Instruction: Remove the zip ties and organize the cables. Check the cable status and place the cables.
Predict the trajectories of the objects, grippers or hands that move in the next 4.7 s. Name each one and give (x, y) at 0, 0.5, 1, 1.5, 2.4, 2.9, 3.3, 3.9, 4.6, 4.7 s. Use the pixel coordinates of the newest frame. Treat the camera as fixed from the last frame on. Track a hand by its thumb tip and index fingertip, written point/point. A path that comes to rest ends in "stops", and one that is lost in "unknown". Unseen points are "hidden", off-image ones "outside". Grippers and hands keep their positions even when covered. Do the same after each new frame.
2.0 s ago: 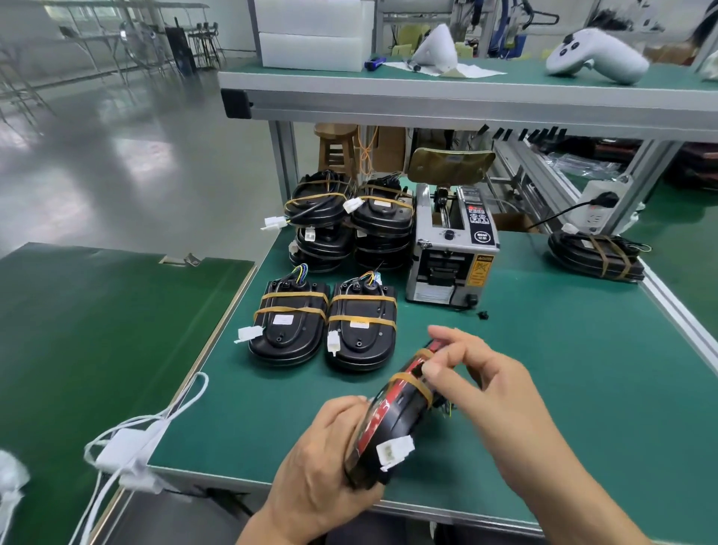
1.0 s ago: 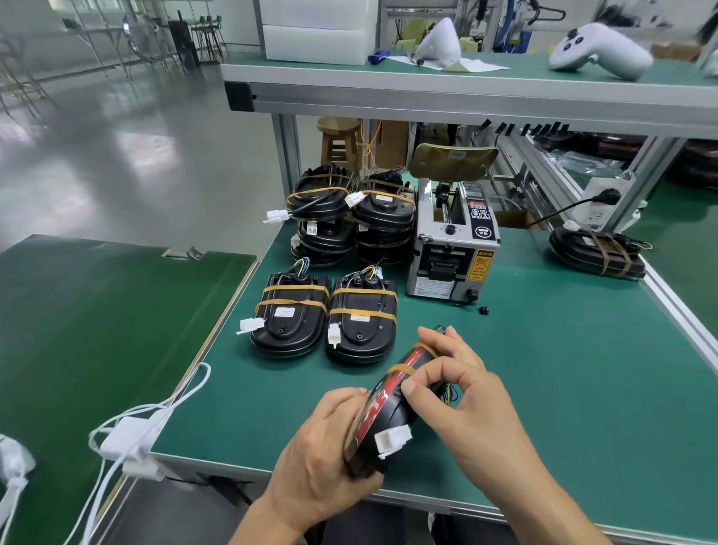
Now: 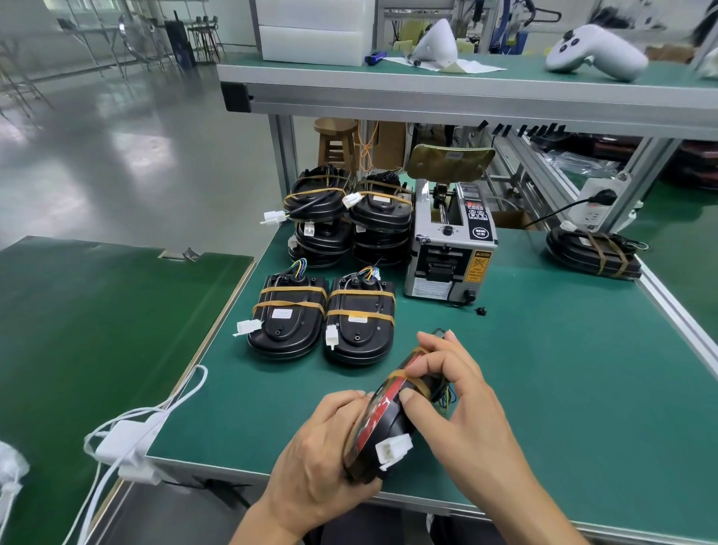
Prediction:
right hand: (405, 396)/(406, 376) (405, 374)/(405, 366) (423, 360)/(424, 327) (451, 268)/(440, 266) (446, 264)/(446, 264) (448, 261)/(445, 261) (458, 275)/(450, 272) (449, 260)/(443, 270) (446, 273)/(435, 275) (446, 287)/(436, 294)

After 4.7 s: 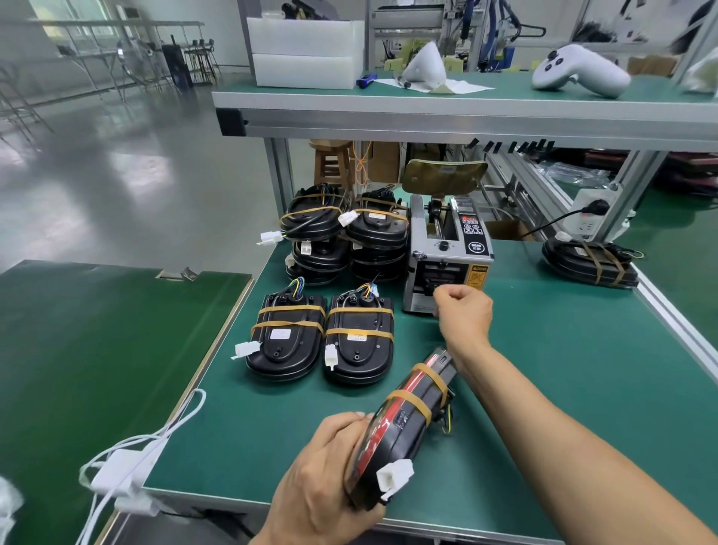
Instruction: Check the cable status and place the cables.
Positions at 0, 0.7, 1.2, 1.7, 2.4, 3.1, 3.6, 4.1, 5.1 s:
right hand: (445, 302)/(435, 309) (469, 304)/(462, 307) (472, 309)/(470, 315) (481, 314)/(469, 311) (486, 323)/(481, 325) (469, 288)/(461, 290) (441, 276)/(437, 290) (444, 279)/(438, 279) (464, 307)/(458, 308)

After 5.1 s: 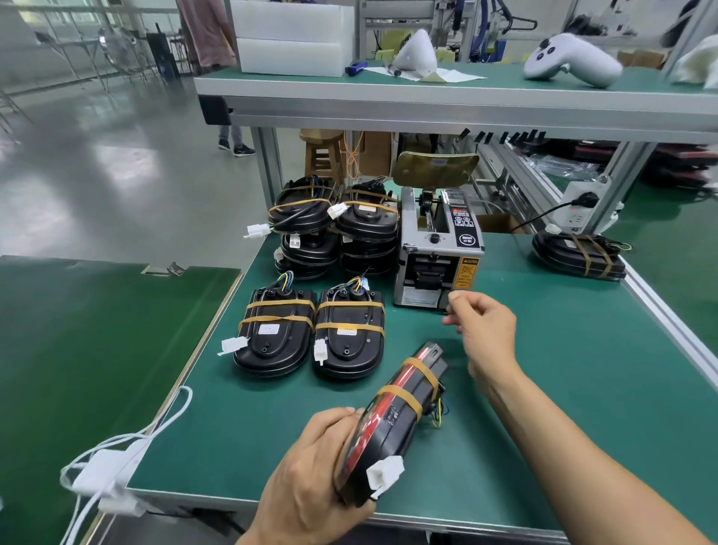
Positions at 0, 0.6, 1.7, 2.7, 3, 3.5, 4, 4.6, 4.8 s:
right hand: (454, 299)/(448, 301) (460, 297)/(455, 301) (476, 315)/(476, 321) (474, 318)/(478, 324) (478, 318)/(486, 328) (474, 320)/(478, 321) (472, 299)/(471, 310) (437, 273)/(433, 274) (435, 272)/(432, 273)

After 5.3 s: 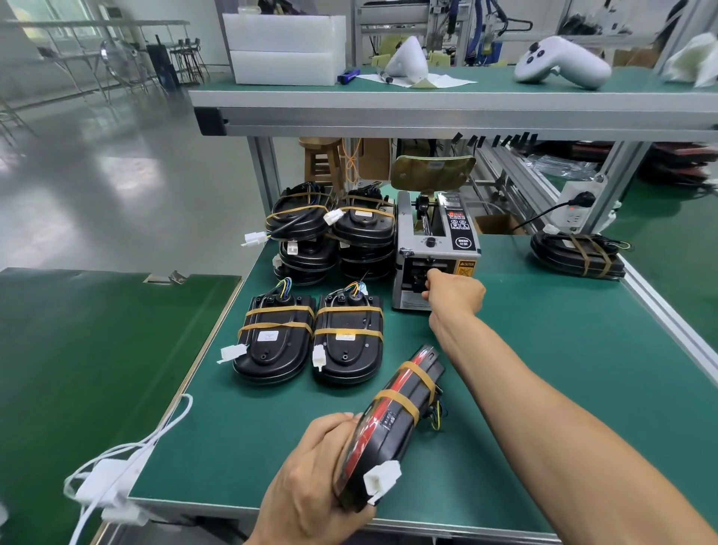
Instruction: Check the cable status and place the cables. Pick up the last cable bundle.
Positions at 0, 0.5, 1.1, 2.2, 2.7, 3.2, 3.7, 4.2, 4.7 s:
black oval device with red stripe and rubber bands: (387, 428) (384, 423) (385, 424) (383, 424) (384, 425) (384, 426) (387, 428) (385, 423) (397, 413)
left hand: (369, 480)/(361, 421) (363, 478)/(356, 423) (363, 481)/(358, 423) (365, 484)/(360, 427) (365, 482)/(355, 428) (362, 488)/(356, 428) (369, 491)/(359, 427) (365, 482)/(360, 424) (401, 492)/(390, 408)
right hand: (432, 278)/(432, 279) (440, 338)/(445, 347) (440, 353)/(438, 361) (434, 353)/(436, 360) (424, 350)/(424, 355) (427, 340)/(427, 362) (427, 350)/(424, 359) (430, 352)/(412, 362) (403, 395)/(415, 330)

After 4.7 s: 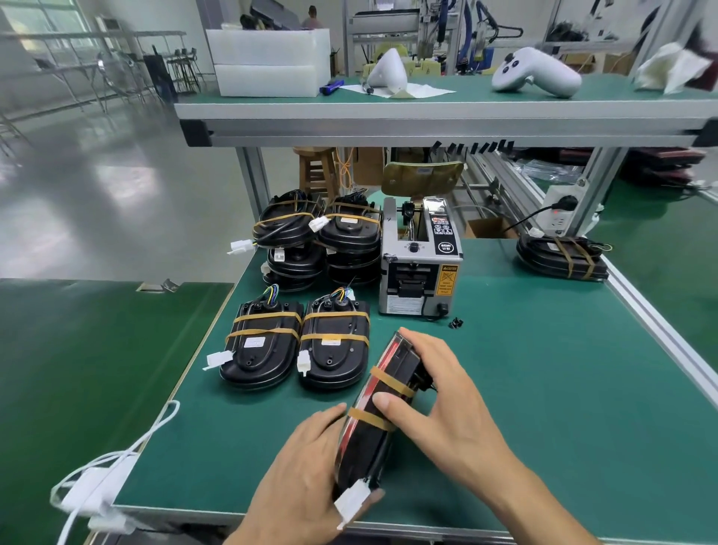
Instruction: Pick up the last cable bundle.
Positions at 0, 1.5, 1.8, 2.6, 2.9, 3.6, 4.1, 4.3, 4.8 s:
black oval device with red stripe and rubber bands: (377, 416) (355, 401) stops
left hand: (382, 495)/(372, 412) (358, 477)/(335, 400) stops
right hand: (380, 398)/(394, 335) (439, 317)/(434, 309) (424, 289)/(418, 287) (414, 286)/(417, 276) (416, 283)/(412, 278) (423, 283)/(411, 286) (428, 281)/(414, 293) (433, 290)/(416, 300) (423, 286)/(418, 280)

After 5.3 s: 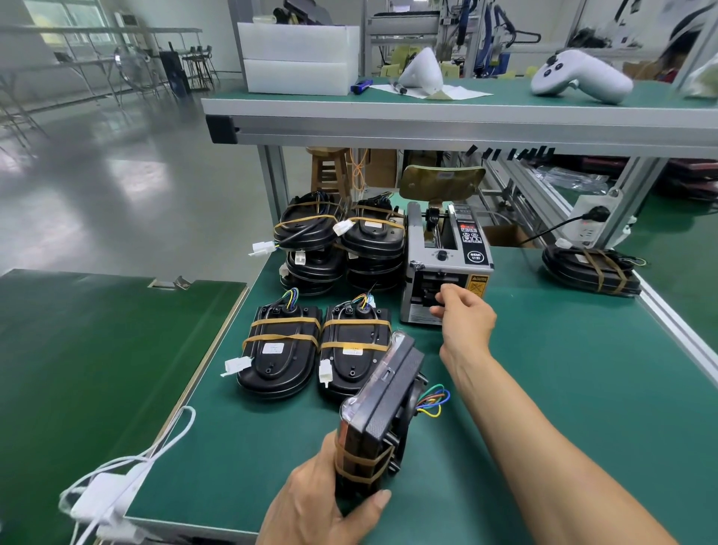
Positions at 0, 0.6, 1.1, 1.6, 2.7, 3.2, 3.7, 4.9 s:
left hand: (386, 505)/(361, 417) (385, 501)/(365, 414) (385, 502)/(361, 408) (384, 505)/(364, 419) (384, 505)/(366, 437) (385, 505)/(361, 430) stops
right hand: (446, 292)/(442, 288) (441, 290)/(437, 290) (442, 292)/(439, 289) (450, 319)/(450, 323) (429, 341)/(424, 344) (399, 379)/(405, 388) (397, 377)/(397, 382) (397, 367)/(405, 360)

